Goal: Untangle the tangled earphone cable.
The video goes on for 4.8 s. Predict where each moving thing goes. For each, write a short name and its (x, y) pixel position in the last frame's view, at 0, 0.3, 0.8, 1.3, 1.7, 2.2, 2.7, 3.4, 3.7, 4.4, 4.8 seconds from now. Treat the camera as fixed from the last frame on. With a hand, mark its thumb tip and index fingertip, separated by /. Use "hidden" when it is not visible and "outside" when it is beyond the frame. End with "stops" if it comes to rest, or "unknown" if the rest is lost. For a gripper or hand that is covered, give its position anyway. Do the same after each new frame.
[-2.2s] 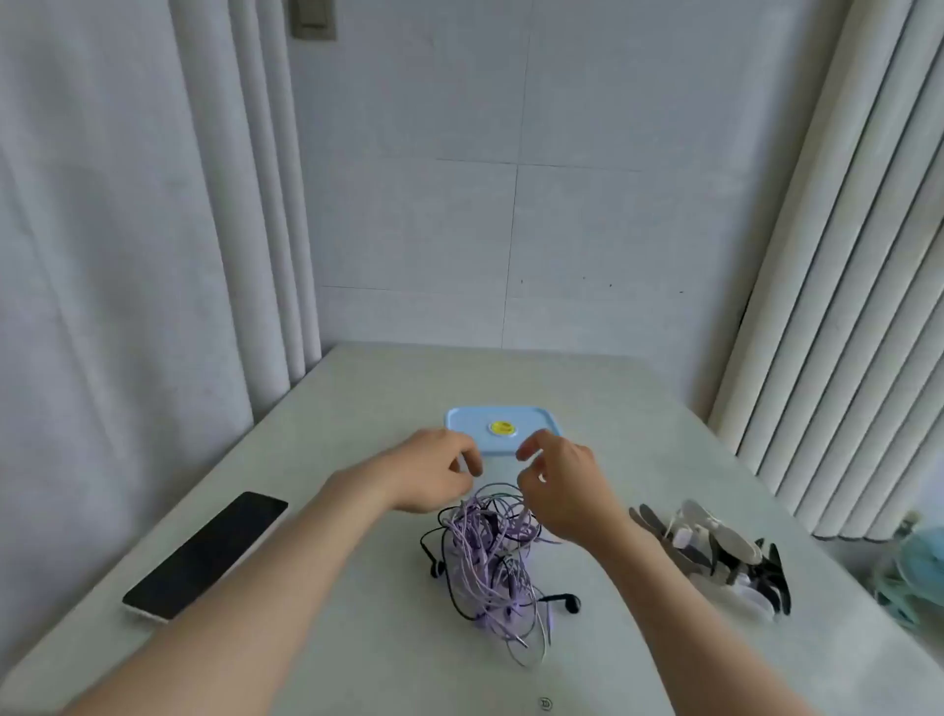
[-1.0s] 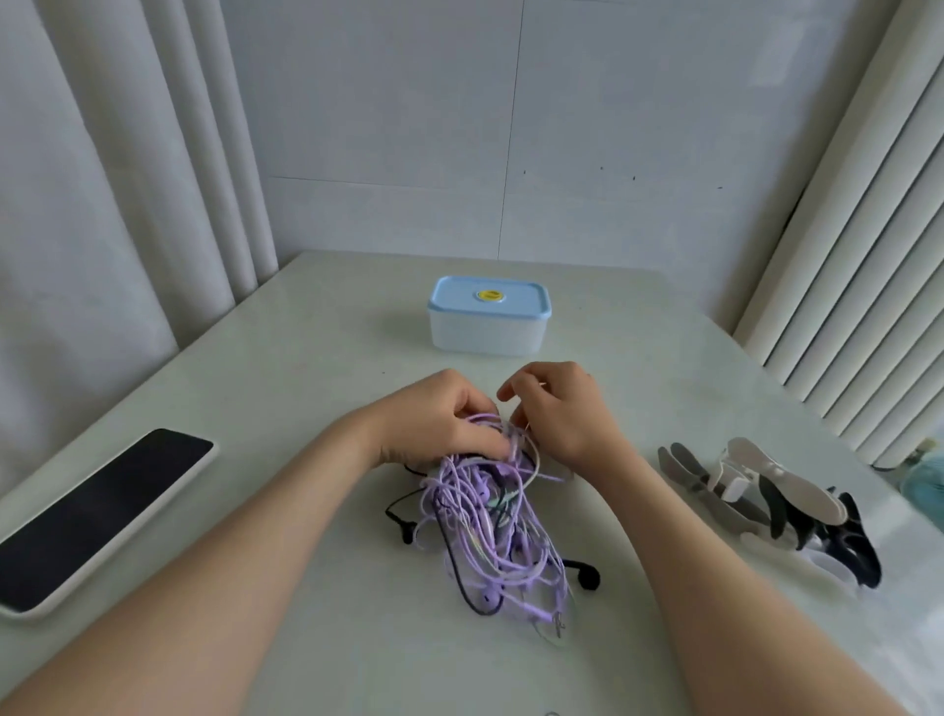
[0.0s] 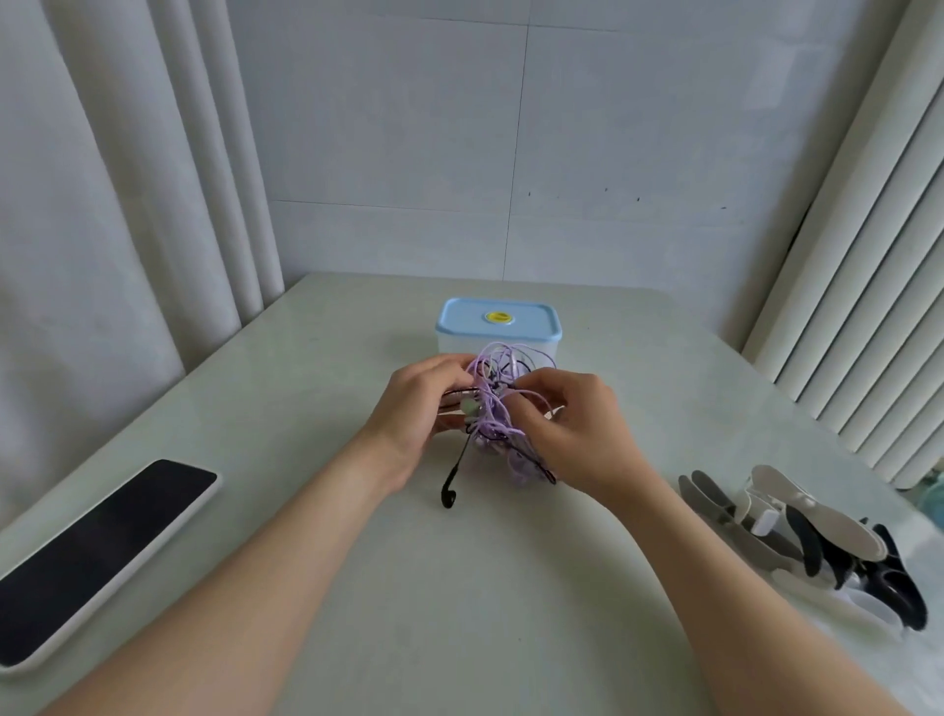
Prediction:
tangled purple and black earphones: (499, 407) (501, 419) (499, 427) (500, 435) (494, 418) (472, 425) (469, 425) (474, 434) (479, 439) (481, 432) (483, 432)
left hand: (469, 382)/(494, 374) (461, 402)/(484, 372) (472, 395)/(498, 371) (507, 430)/(521, 386) (464, 393)/(483, 385) (457, 376)/(440, 398) (445, 373)/(433, 364) (401, 386)/(437, 385) (467, 366)/(461, 398) (464, 312)/(471, 359) (446, 350)/(451, 375)
right hand: (513, 397)/(508, 410) (550, 396)/(510, 410) (515, 423)/(495, 403) (518, 425)/(500, 403) (529, 406)/(510, 396) (570, 368)/(551, 367) (527, 384)/(532, 379) (572, 390)/(557, 390) (579, 386)/(547, 374) (517, 367)/(499, 378) (559, 341)/(521, 373)

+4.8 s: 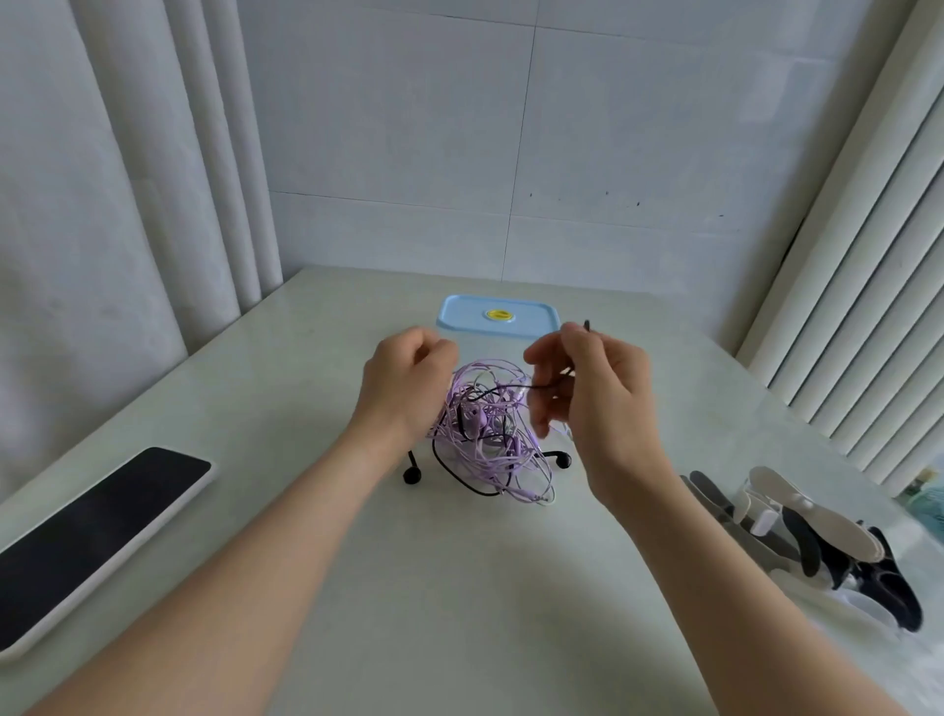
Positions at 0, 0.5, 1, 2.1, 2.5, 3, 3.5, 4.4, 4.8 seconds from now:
tangled purple and black earphones: (485, 427) (488, 413) (479, 422) (496, 416) (494, 419) (501, 413) (494, 422) (493, 411) (494, 413)
left hand: (450, 344)/(453, 369) (465, 417)/(459, 416) (427, 372)/(455, 374) (467, 397)/(466, 407) (517, 416)/(512, 371) (504, 377)/(476, 373) (482, 372)/(475, 371) (460, 383)/(466, 378) (449, 396)/(495, 365)
right hand: (564, 337)/(526, 367) (457, 478)/(455, 524) (538, 403)/(527, 421) (538, 411)/(524, 406) (525, 380)/(516, 379) (559, 354)/(548, 346) (529, 379)/(521, 382) (529, 368)/(521, 368) (529, 402)/(520, 395)

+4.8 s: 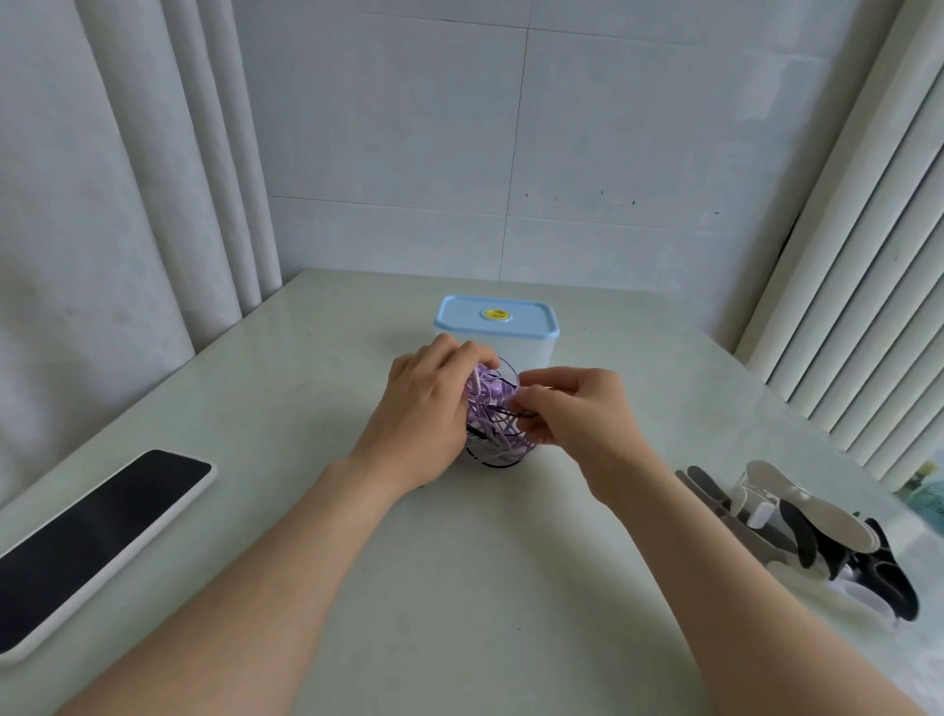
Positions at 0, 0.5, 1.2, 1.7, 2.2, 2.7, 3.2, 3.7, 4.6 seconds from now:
tangled purple and black earphones: (491, 412) (492, 415) (470, 410) (483, 415) (484, 417) (489, 412) (489, 409) (489, 400) (474, 397)
left hand: (446, 396)/(491, 364) (463, 393)/(477, 374) (404, 388)/(426, 361) (416, 412)/(492, 325) (499, 422)/(476, 378) (525, 463)/(492, 419) (481, 447)/(480, 430) (484, 379)/(482, 380) (514, 422)/(515, 374)
right hand: (526, 400)/(517, 393) (528, 397)/(520, 409) (614, 382)/(613, 364) (576, 349)/(579, 342) (579, 362)/(557, 285) (576, 377)/(572, 407) (551, 390)/(534, 345) (510, 402)/(506, 381) (542, 351)/(526, 376)

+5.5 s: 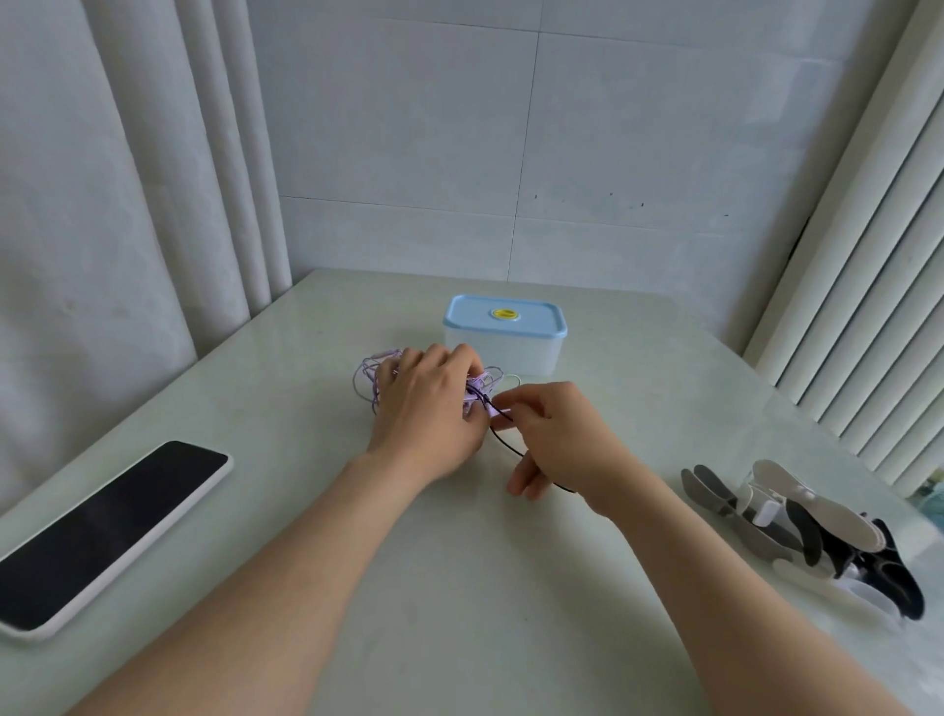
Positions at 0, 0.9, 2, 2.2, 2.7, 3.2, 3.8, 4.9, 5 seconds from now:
tangled purple and black earphones: (450, 385) (460, 384) (466, 390) (465, 388) (471, 401) (475, 394) (487, 389) (501, 404) (497, 399)
left hand: (471, 404)/(472, 378) (457, 398)/(458, 371) (471, 400)/(473, 336) (497, 408)/(483, 353) (433, 374)/(456, 388) (476, 416)/(479, 395) (478, 388)/(469, 364) (426, 315)/(434, 322) (462, 312)/(458, 333)
right hand: (531, 412)/(494, 409) (611, 331)/(586, 338) (514, 397)/(497, 379) (500, 387)/(496, 394) (525, 406)/(509, 423) (513, 400)/(521, 430) (539, 386)/(548, 418) (534, 388)/(523, 389) (526, 381)/(517, 384)

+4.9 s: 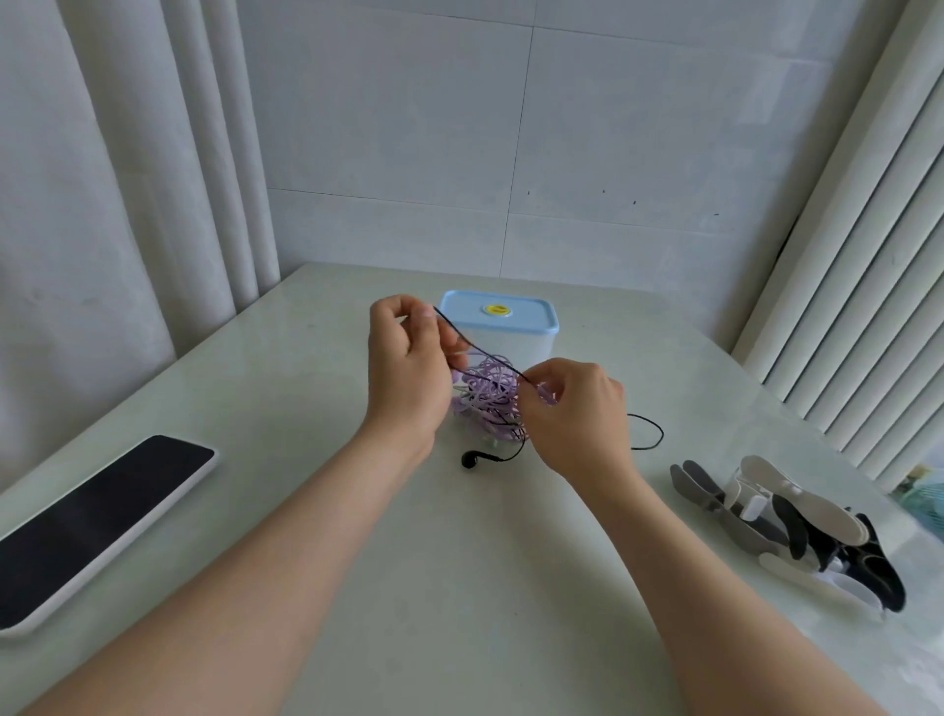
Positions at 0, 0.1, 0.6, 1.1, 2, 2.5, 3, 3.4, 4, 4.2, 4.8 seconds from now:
tangled purple and black earphones: (493, 399) (489, 394) (499, 403) (503, 398) (499, 401) (516, 401) (514, 395) (512, 395) (516, 397) (515, 398) (521, 388)
left hand: (418, 308)/(426, 315) (455, 306)/(450, 327) (493, 345)/(497, 355) (495, 383)/(497, 364) (454, 319)/(450, 322) (487, 379)/(481, 374) (420, 334)/(410, 346) (425, 348)/(415, 354) (489, 400)/(484, 402) (500, 398)/(473, 413) (476, 386)/(491, 386)
right hand: (526, 383)/(515, 384) (519, 376)/(509, 380) (516, 371)/(510, 372) (509, 380)/(509, 376) (536, 392)/(524, 383) (565, 380)/(553, 371) (587, 381)/(562, 361) (569, 364)/(560, 352) (572, 374)/(558, 381) (573, 394)/(537, 382) (496, 407)/(522, 393)

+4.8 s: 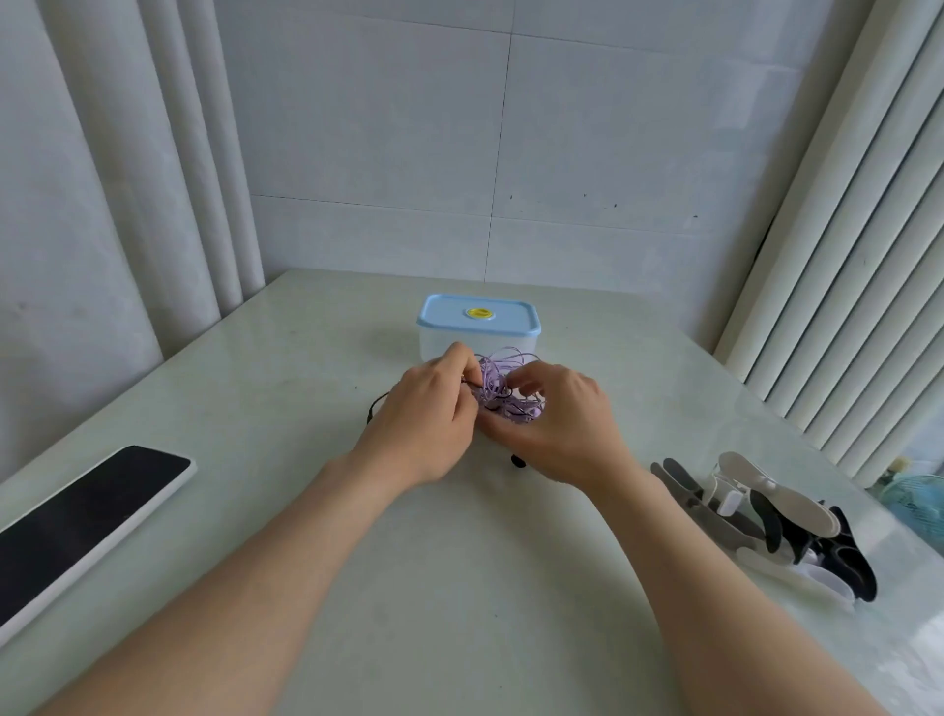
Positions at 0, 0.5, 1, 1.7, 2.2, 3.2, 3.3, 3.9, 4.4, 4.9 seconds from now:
tangled purple and black earphones: (501, 390) (497, 393) (486, 404) (475, 404) (478, 416) (481, 400) (482, 396) (467, 396) (472, 408) (477, 403)
left hand: (456, 389)/(472, 388) (447, 345)/(448, 353) (461, 372)/(451, 376) (416, 361)/(441, 330) (439, 386)/(457, 377) (457, 357)/(474, 357) (462, 347)/(472, 346) (462, 342)/(455, 358) (475, 371)/(449, 364) (461, 371)/(474, 349)
right hand: (476, 409)/(503, 394) (551, 370)/(527, 364) (524, 365)/(531, 352) (516, 360)/(507, 363) (539, 382)/(517, 347) (517, 346)/(515, 361) (531, 334)/(529, 348) (505, 378)/(504, 390) (531, 385)/(504, 386) (518, 371)/(501, 366)

